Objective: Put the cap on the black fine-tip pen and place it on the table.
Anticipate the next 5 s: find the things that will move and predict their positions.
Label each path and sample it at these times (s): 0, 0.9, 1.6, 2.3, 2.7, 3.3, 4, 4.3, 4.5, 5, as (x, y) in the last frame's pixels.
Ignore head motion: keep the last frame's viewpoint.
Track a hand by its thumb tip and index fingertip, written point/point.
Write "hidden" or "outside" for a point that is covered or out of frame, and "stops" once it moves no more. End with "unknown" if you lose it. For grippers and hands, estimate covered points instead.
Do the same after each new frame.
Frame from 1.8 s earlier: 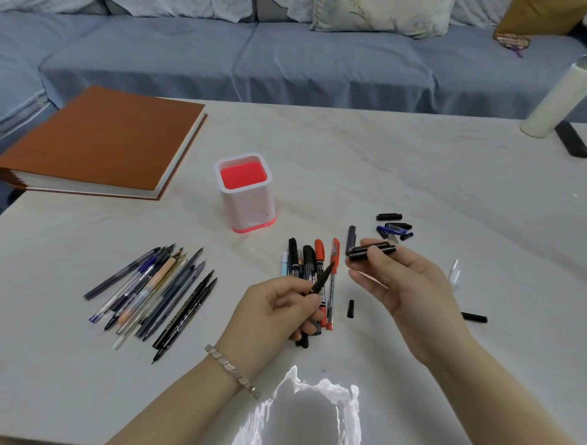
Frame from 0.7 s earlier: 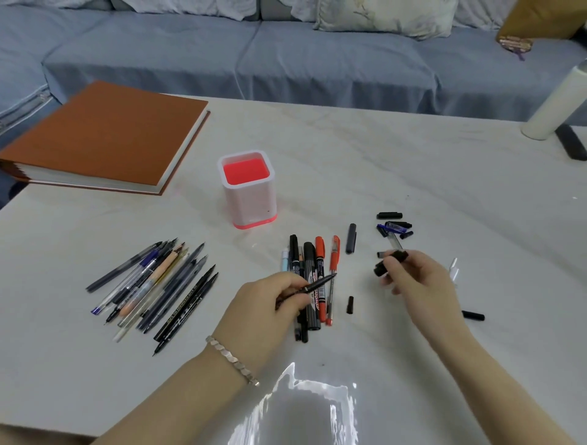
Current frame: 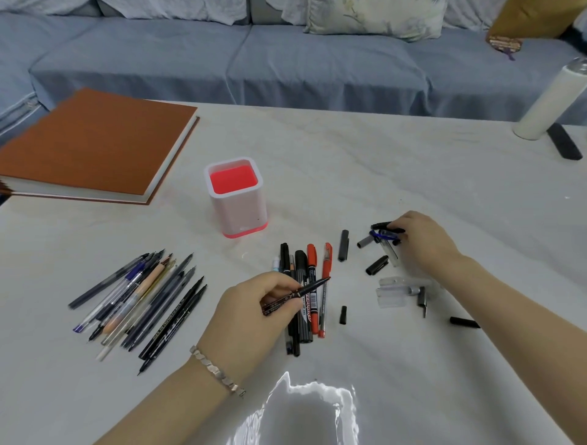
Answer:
black fine-tip pen: (289, 297) (288, 308) (293, 318) (306, 321) (290, 307) (287, 306) (305, 319) (312, 318) (311, 319) (261, 290)
black rollerball cap with clip: (385, 235) (384, 257) (360, 293) (348, 308) (368, 293) stops
black fine-tip cap with clip: (383, 226) (387, 230) (387, 230) (387, 230) (387, 230) (392, 232) (369, 291) (347, 304) (341, 307) (236, 261)
clear cap with blue clip: (385, 238) (362, 260) stops
left hand: (304, 297)/(311, 291) (302, 310)/(309, 303) (311, 316)/(321, 311) (320, 325)/(328, 317) (303, 308)/(309, 304) (302, 306)/(307, 299) (324, 319)/(333, 317) (324, 316)/(342, 314) (322, 322)/(335, 311) (255, 273)/(259, 279)
right hand: (405, 236)/(388, 230) (385, 256)/(377, 250) (366, 291)/(354, 280) (353, 303)/(347, 296) (394, 246)/(386, 244) (383, 239)/(381, 233) (371, 300)/(361, 276) (353, 299)/(346, 279) (345, 303)/(337, 288) (343, 316)/(337, 297)

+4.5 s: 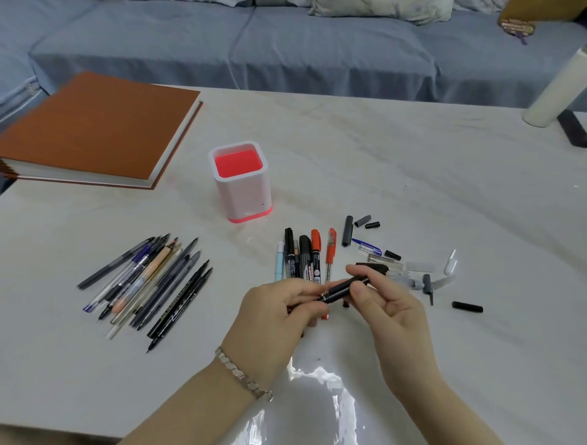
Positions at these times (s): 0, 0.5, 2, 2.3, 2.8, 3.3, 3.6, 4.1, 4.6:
black fine-tip pen: (316, 300) (266, 272) (272, 290) (279, 295) (287, 284) (274, 288) (276, 287) (279, 279) (281, 281)
black fine-tip cap with clip: (347, 287) (243, 242) (226, 287) (233, 294) (247, 282) (237, 286) stops
small black cap: (346, 304) (346, 298) (346, 291) (345, 299) (345, 288) (391, 256) (395, 267) stops
small black cap: (393, 255) (393, 255) (393, 255) (393, 255) (393, 255) (391, 256) (391, 257) (369, 270) (360, 280)
left hand: (326, 303)/(340, 292) (261, 256)/(265, 261) (263, 285)/(239, 268) (269, 293)/(243, 281) (275, 279)/(252, 268) (267, 280)/(244, 269) (270, 277)/(247, 266) stops
right hand: (349, 285)/(342, 270) (347, 299)/(341, 282) (333, 298)/(338, 286) (329, 304)/(329, 294) (336, 287)/(333, 293) (395, 251)/(388, 245) (394, 249)/(386, 250) (362, 278)/(363, 272) (348, 285)/(346, 280)

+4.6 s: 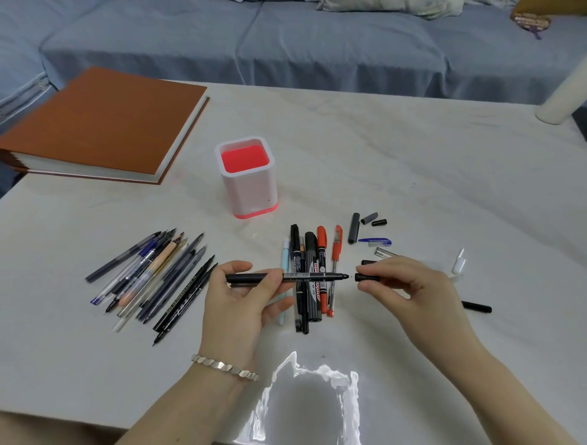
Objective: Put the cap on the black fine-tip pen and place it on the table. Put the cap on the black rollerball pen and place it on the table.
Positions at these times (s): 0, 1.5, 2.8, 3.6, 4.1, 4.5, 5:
black fine-tip pen: (287, 277) (270, 255) (271, 285) (257, 274) (269, 266) stops
black rollerball pen: (183, 307) (183, 307) (183, 307) (194, 289) (218, 281) (256, 299) (273, 284)
black fine-tip cap with clip: (246, 278) (234, 259) (244, 282) (269, 242) stops
small black cap: (401, 265) (401, 265) (401, 265) (401, 265) (401, 265) (400, 264) (372, 277)
small black cap: (367, 277) (366, 252) stops
small black cap: (379, 222) (379, 221) (333, 291) (277, 312) stops
left hand: (278, 270)/(255, 260) (265, 251)/(239, 241) (281, 282)/(253, 270) (187, 322)/(187, 313) (228, 276)/(224, 280) (266, 281)/(267, 271) (277, 272)/(272, 261)
right hand: (354, 282)/(353, 277) (381, 219)/(371, 212) (331, 300)/(325, 290) (272, 264)/(266, 261) (356, 275)/(347, 270) (402, 269)/(389, 255) (371, 272)/(358, 264)

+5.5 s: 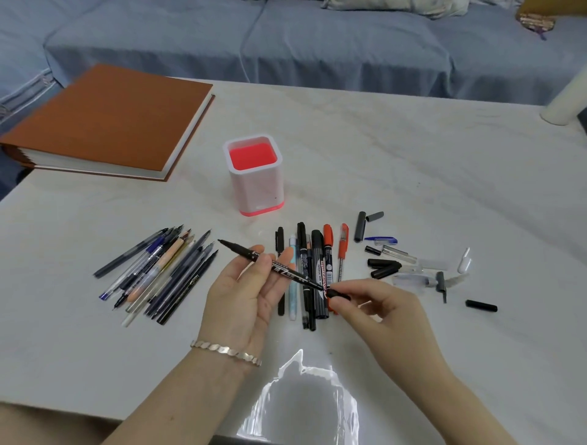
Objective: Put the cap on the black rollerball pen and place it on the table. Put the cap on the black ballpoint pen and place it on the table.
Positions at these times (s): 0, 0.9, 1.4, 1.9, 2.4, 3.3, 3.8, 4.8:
black rollerball pen: (279, 268) (285, 278) (279, 277) (303, 287) (304, 292) (324, 312) (293, 280) (284, 269)
black ballpoint pen: (189, 287) (189, 287) (189, 287) (189, 287) (189, 287) (189, 287) (189, 287) (261, 272)
black rollerball cap with clip: (385, 272) (385, 272) (384, 274) (375, 252) (372, 261) (353, 303) (319, 246) (285, 242)
small black cap: (338, 295) (332, 297) hidden hidden hidden hidden (267, 321) (287, 313)
left hand: (270, 253)/(269, 246) (290, 265)/(291, 267) (284, 271)/(290, 268) (312, 285)/(313, 279) (313, 293)/(315, 286) (327, 318)/(335, 311) (252, 277)/(263, 267) (265, 264)/(275, 260)
right hand: (325, 300)/(324, 291) (329, 296)/(320, 313) (382, 275)/(381, 265) (376, 248)/(369, 243) (363, 260)/(357, 247) (335, 312)/(338, 301) (304, 249)/(301, 236) (392, 248)/(385, 244)

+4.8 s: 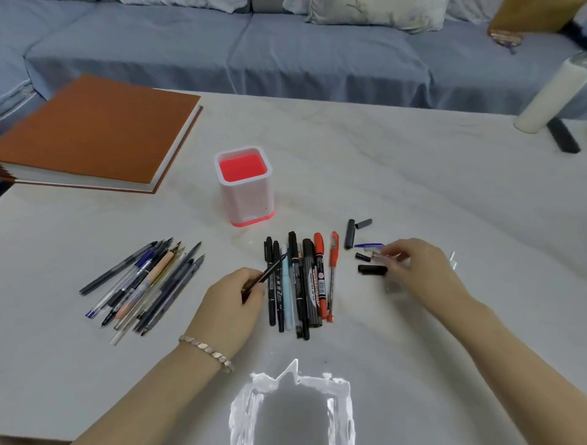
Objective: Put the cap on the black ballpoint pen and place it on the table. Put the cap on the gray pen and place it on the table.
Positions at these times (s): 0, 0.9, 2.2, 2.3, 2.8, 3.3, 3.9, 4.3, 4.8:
black ballpoint pen: (254, 284) (331, 285) (294, 312) (293, 312) (255, 304) (227, 282) (264, 293) stops
gray pen: (175, 295) (175, 295) (175, 295) (175, 295) (175, 295) (185, 277) (226, 283) (258, 273) (284, 289)
slim black pen cap: hidden (445, 289) (323, 287) (323, 287) (283, 276) (260, 242) (262, 264) stops
small gray cap: (363, 224) (363, 224) (363, 224) (363, 224) (363, 224) (363, 224) (363, 224) (362, 227) (362, 257)
left hand: (258, 275)/(267, 270) (320, 282)/(334, 280) (301, 310)/(316, 302) (299, 312)/(307, 306) (261, 304)/(269, 324) (177, 297)/(181, 292) (220, 283)/(226, 276) (258, 273)/(265, 269) (283, 287)/(303, 277)
right hand: (382, 254)/(375, 251) (431, 272)/(437, 277) (324, 283)/(330, 267) (318, 289)/(327, 267) (278, 282)/(285, 257) (257, 235)/(252, 221) (323, 251)/(314, 245) (373, 230)/(366, 236) (354, 258)/(348, 253)

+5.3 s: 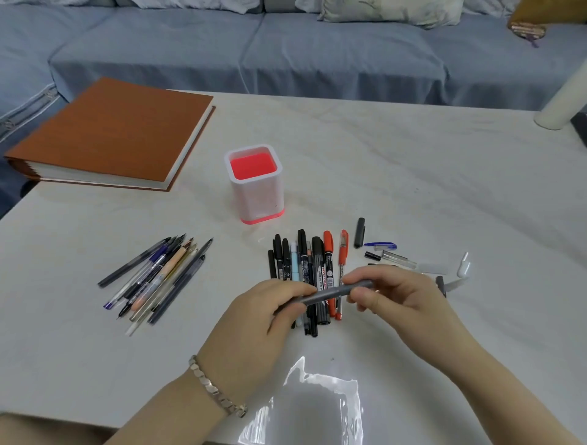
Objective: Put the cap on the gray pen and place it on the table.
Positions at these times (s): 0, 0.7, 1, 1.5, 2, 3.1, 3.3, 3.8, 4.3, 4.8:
gray pen: (316, 297) (327, 305) (276, 255) (272, 271) (286, 281) (318, 287) (318, 294) (319, 309) (316, 319) (289, 304)
small gray cap: (361, 285) (365, 304) (412, 282) (349, 294) (341, 299) hidden hidden hidden hidden hidden
gray cap with clip: (440, 285) (440, 285) (440, 285) (440, 285) (440, 285) (434, 292) (440, 289) (370, 277) (354, 298) (324, 281)
left hand: (306, 301)/(332, 294) (322, 308)/(334, 302) (274, 255)/(287, 244) (263, 260)/(264, 257) (284, 272)/(286, 271) (317, 286)/(326, 283) (318, 293)/(326, 290) (320, 311)/(329, 305) (322, 323)/(330, 317) (294, 308)/(302, 300)
right hand: (341, 288)/(334, 283) (351, 303)/(343, 300) (405, 280)/(400, 275) (346, 296)/(343, 290) (338, 299)/(332, 290) (433, 294)/(433, 298) (435, 293)/(436, 273) (377, 272)/(370, 263) (351, 292)/(345, 280) (317, 281)/(307, 277)

